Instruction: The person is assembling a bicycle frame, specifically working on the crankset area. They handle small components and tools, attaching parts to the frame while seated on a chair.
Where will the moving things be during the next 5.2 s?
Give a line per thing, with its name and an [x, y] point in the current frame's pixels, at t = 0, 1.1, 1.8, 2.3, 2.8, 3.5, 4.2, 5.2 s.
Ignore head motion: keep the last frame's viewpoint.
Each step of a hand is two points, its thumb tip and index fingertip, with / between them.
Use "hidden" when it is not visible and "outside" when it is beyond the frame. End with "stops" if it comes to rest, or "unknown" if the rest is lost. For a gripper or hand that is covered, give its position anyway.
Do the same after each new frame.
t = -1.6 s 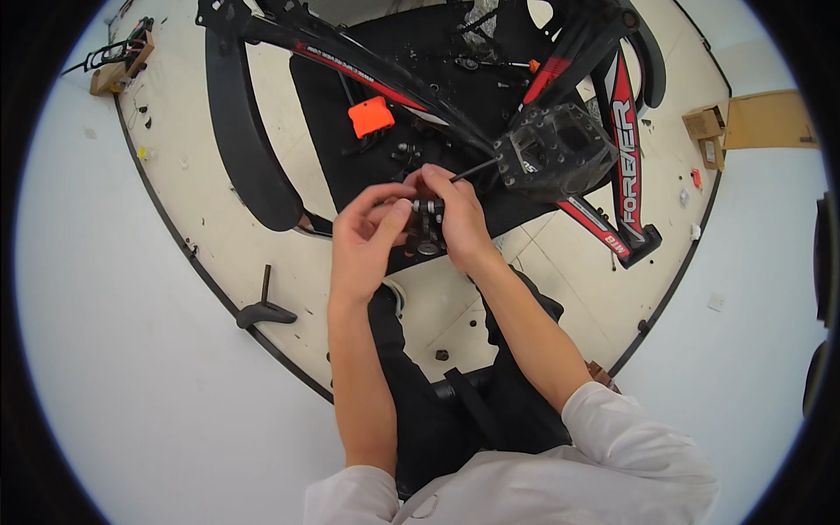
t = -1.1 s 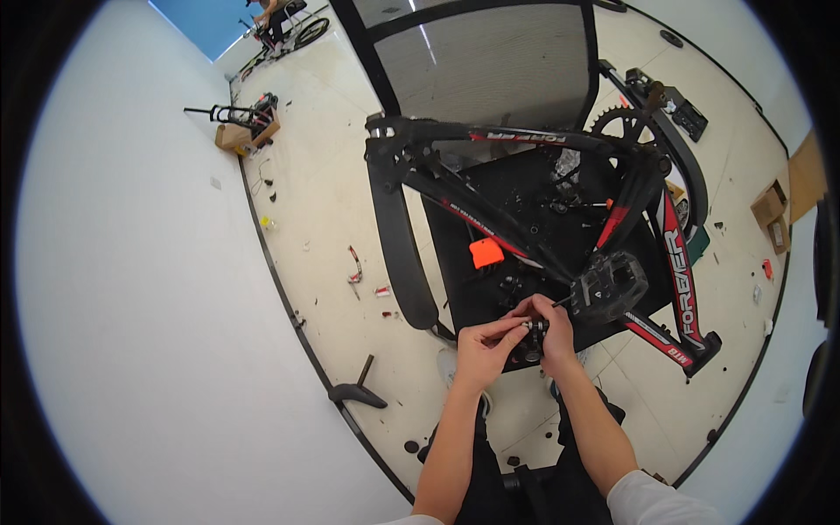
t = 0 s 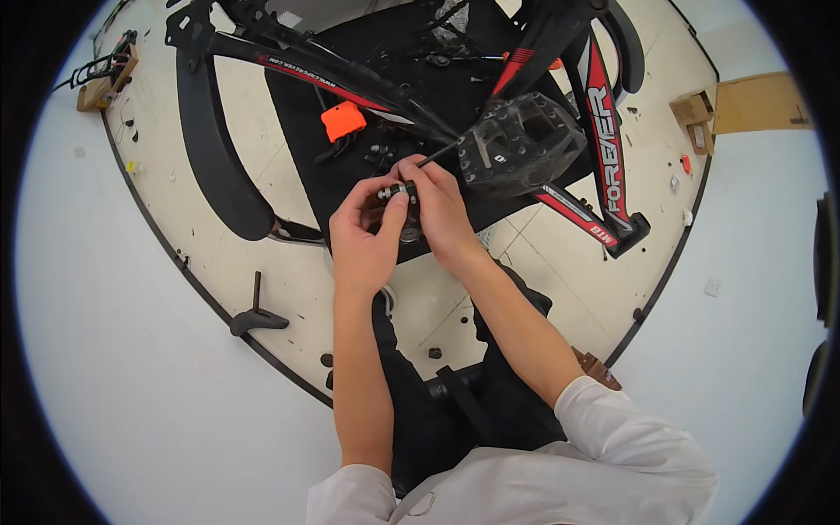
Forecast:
black disc brake caliper: [406, 210] [379, 204] [370, 219] [387, 224] [384, 207] [393, 228] [379, 230] [368, 215]
long black hex key: [432, 157] [430, 167] [421, 159] [414, 153] [425, 144] [445, 170] [444, 174] [379, 149]
left hand: [402, 197]/[401, 185] [388, 199]/[377, 183] [366, 197]/[380, 196] [388, 205]/[393, 200] [396, 195]/[397, 191] [411, 222]/[412, 234] [396, 223]/[395, 222] [347, 187]/[383, 177]
right hand: [408, 165]/[396, 177] [401, 168]/[390, 177] [372, 208]/[370, 199] [400, 169]/[393, 201] [418, 154]/[405, 191] [453, 139]/[453, 188] [416, 159]/[433, 201] [385, 180]/[377, 178]

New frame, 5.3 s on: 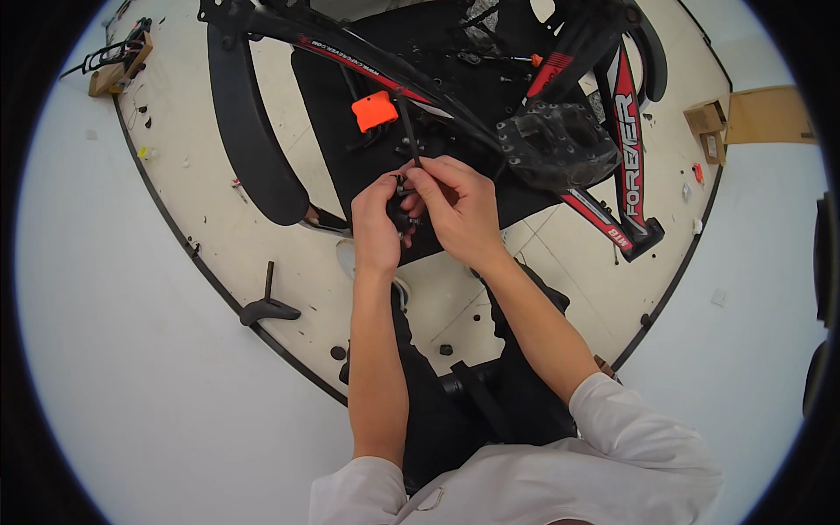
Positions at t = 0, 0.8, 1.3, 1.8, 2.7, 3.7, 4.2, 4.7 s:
black disc brake caliper: [402, 207] [405, 203] [398, 184] [407, 197] [405, 199] hidden hidden hidden
long black hex key: [411, 139] [427, 125] [421, 123] [421, 138] [432, 140] hidden hidden hidden
left hand: [382, 178]/[416, 171] [391, 175]/[418, 164] [407, 176]/[413, 160] [408, 182]/[416, 168] [407, 185]/[412, 178] [405, 183]/[404, 186] [408, 177]/[407, 189] [409, 167]/[412, 183]
right hand: [417, 173]/[407, 170] [424, 162]/[415, 157] [422, 164]/[415, 155] [421, 179]/[421, 167] [428, 170]/[425, 162] [453, 139]/[440, 182] [455, 133]/[440, 168] [441, 140]/[438, 181]

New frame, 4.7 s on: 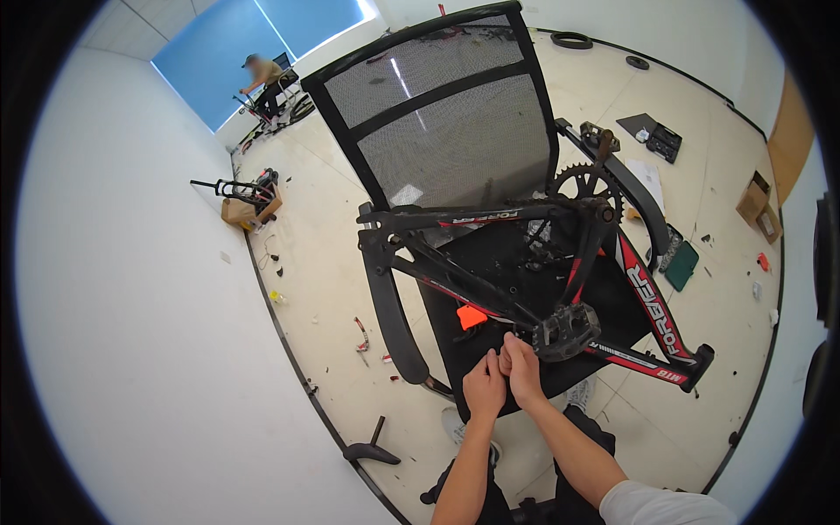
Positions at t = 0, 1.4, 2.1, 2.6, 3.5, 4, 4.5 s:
left hand: [494, 352]/[498, 362] [507, 364]/[513, 372] [501, 365]/[507, 373] [503, 366]/[506, 375] [501, 360]/[506, 367] [501, 358]/[506, 368] [502, 360]/[512, 374]
right hand: [512, 334]/[511, 361] [522, 329]/[519, 352] [514, 333]/[521, 360] [526, 329]/[524, 355] [532, 319]/[529, 351] [529, 324]/[523, 352] [528, 325]/[524, 356]

